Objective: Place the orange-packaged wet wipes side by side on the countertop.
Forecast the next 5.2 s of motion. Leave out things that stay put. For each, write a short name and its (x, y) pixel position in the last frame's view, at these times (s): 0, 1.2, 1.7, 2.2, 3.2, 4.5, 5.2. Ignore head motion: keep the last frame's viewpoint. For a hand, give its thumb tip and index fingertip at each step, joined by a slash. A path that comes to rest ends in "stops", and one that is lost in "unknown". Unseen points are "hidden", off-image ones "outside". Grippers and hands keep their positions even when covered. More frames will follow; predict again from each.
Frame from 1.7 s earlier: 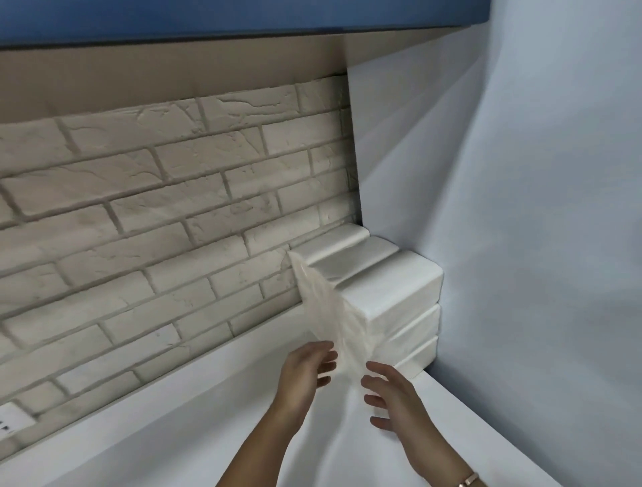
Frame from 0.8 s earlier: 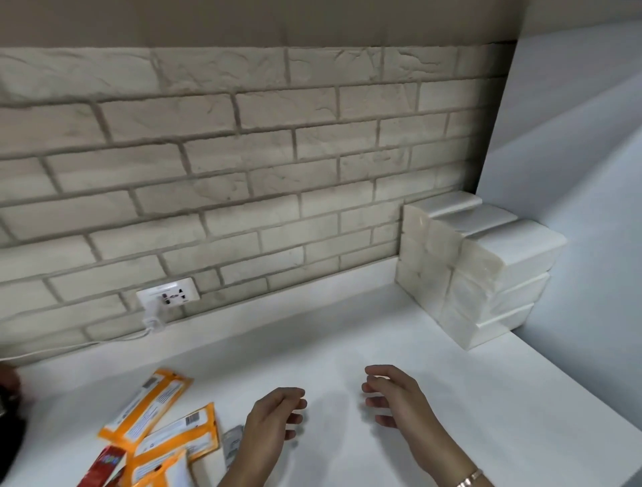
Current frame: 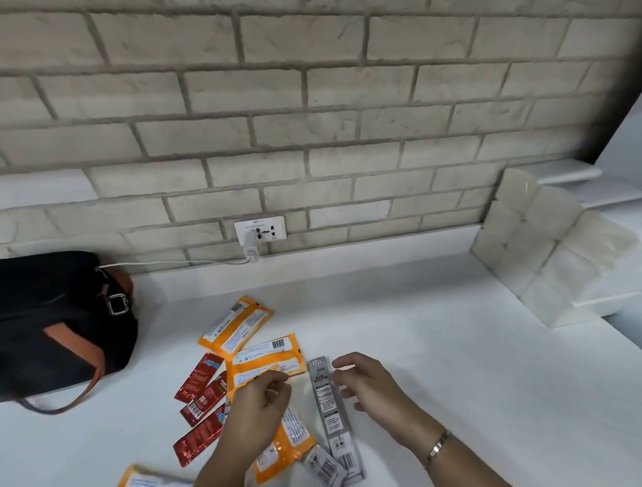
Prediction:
orange wet wipes pack: (279, 444) (285, 404) (315, 354) (402, 350) (442, 285) (428, 269) (428, 269)
left hand: (286, 386)/(291, 380) (271, 373)/(257, 365) (307, 357)/(316, 349) (388, 368)/(388, 363) (433, 342)/(425, 342) (370, 369)/(378, 363) (288, 389)/(276, 335)
right hand: (339, 372)/(331, 369) (286, 395)/(288, 389) (325, 374)/(324, 354) (432, 362)/(431, 348) (442, 310)/(438, 291) (408, 379)/(396, 363) (382, 383)/(372, 360)

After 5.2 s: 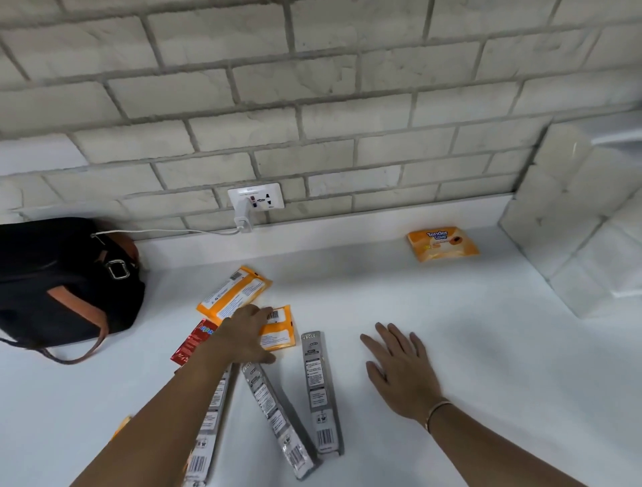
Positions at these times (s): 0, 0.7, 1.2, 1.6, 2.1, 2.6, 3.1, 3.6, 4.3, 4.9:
orange wet wipes pack: (269, 330) (277, 296) (318, 299) (389, 302) (440, 261) (441, 240) stops
orange wet wipes pack: (122, 427) (122, 427) (122, 427) (122, 427) (122, 427) (122, 427) (122, 427) (122, 427) (122, 427) (142, 465)
left hand: (275, 360)/(270, 306) (268, 299)/(273, 308) (314, 304)/(308, 288) (390, 310)/(386, 298) (426, 278)/(430, 282) (428, 256)/(427, 235) (439, 267)/(427, 235) (428, 270)/(421, 256) (304, 339)/(314, 336) (172, 421)/(122, 441)
right hand: (373, 363)/(366, 338) (372, 365)/(365, 340) (371, 367)/(364, 344) (406, 319)/(410, 306) (463, 263)/(460, 258) (475, 241)/(470, 226) (468, 266)/(459, 246) (453, 285)/(448, 261) (348, 354)/(340, 337) (285, 402)/(278, 381)

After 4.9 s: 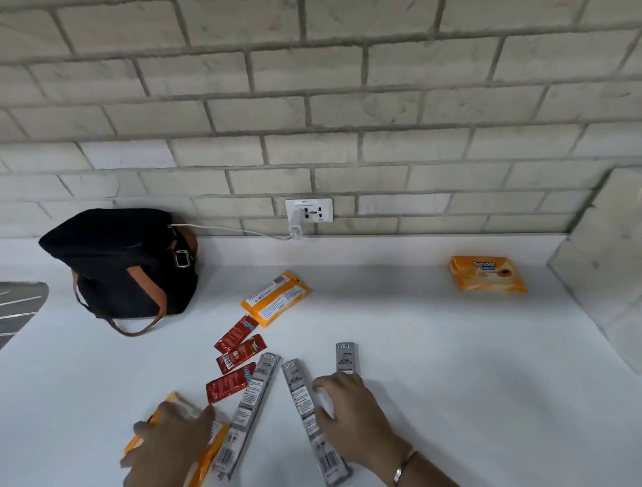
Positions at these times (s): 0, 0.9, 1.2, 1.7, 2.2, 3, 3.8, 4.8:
orange wet wipes pack: (181, 439) (257, 359) (344, 363) (456, 378) (460, 330) (434, 286) (441, 271) (428, 273)
left hand: (211, 403)/(165, 414) (251, 337)/(268, 344) (334, 343)/(361, 357) (446, 370)/(446, 378) (441, 346)/(452, 352) (448, 310)/(436, 295) (447, 300)/(442, 282) (289, 327)/(288, 314)
right hand: (319, 403)/(312, 383) (309, 369)/(311, 356) (364, 358)/(372, 353) (465, 358)/(481, 341) (482, 371)/(473, 351) (493, 378)/(498, 355) (495, 375)/(501, 352) (416, 388)/(413, 374)

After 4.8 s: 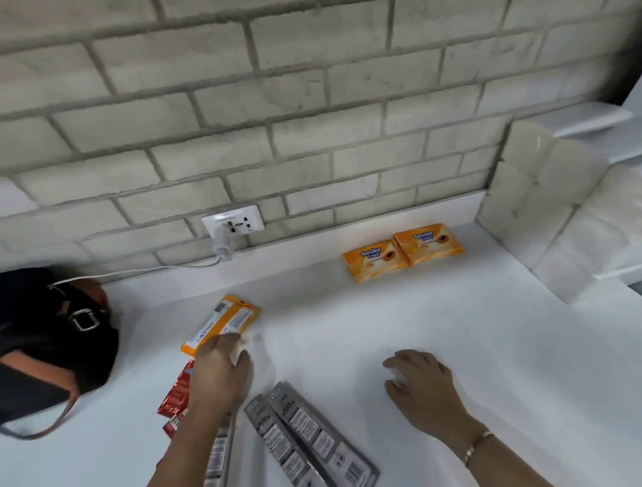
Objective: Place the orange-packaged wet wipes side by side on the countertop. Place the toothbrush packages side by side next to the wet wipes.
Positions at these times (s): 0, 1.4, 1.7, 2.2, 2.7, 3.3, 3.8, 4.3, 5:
orange wet wipes pack: (221, 326) (348, 347) (383, 341) (363, 276) (368, 257) (377, 255) stops
blue toothbrush package: (323, 437) (323, 437) (323, 437) (323, 437) (323, 437) (323, 437) (323, 437) (323, 437) outside
left hand: (242, 361)/(237, 345) (347, 346)/(351, 331) (365, 350)/(365, 340) (355, 288)/(355, 281) (365, 268)/(363, 262) (374, 263)/(346, 259) (376, 309)/(380, 307) (332, 389)/(340, 389) (306, 446)/(321, 426)
right hand: (390, 383)/(384, 367) (379, 355)/(366, 346) (411, 335)/(402, 338) (413, 316)/(425, 296) (412, 330)/(424, 312) (414, 327)/(424, 303) (421, 330)/(423, 313) (425, 387)/(422, 374) (371, 449)/(362, 443)

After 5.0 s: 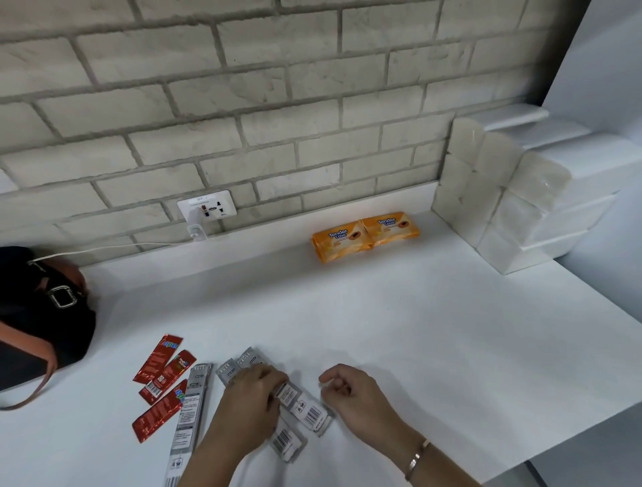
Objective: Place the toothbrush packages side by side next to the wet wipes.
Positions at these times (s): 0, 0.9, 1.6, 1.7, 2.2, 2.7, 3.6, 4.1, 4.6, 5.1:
blue toothbrush package: (286, 393) (293, 380) (291, 334) (289, 335) (288, 327) (277, 326) (288, 291) (293, 277) stops
left hand: (272, 396)/(285, 380) (280, 380)/(283, 378) (284, 332)/(292, 328) (284, 335)/(286, 327) (261, 348)/(269, 334) (283, 349)/(276, 334) (293, 307)/(287, 285) (296, 300)/(292, 293) (294, 291)/(292, 277) (276, 319)/(286, 317)
right hand: (326, 391)/(319, 386) (326, 388)/(322, 401) (315, 366)/(310, 379) (311, 366)/(309, 381) (318, 296)/(316, 309) (333, 341)/(332, 331) (346, 324)/(349, 299) stops

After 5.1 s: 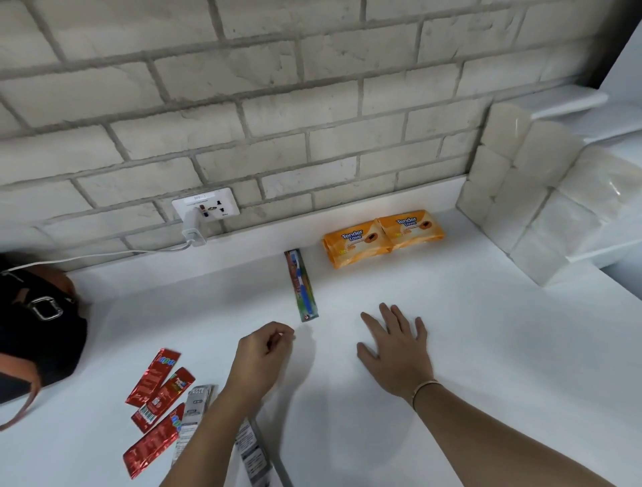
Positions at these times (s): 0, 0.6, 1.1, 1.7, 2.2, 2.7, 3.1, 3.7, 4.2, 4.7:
green toothbrush package: (251, 448) (259, 464) (286, 412) (269, 347) (279, 384) (277, 387) (277, 360) (286, 291) (289, 287) (288, 287)
left hand: (284, 337)/(295, 337) (230, 441)/(257, 432) (257, 417)/(266, 407) (271, 366)/(273, 357) (268, 352)/(271, 331) (284, 392)/(256, 391) (308, 371)/(251, 349) (298, 305)/(277, 269) (300, 306)/(281, 273) (282, 302)/(266, 287)

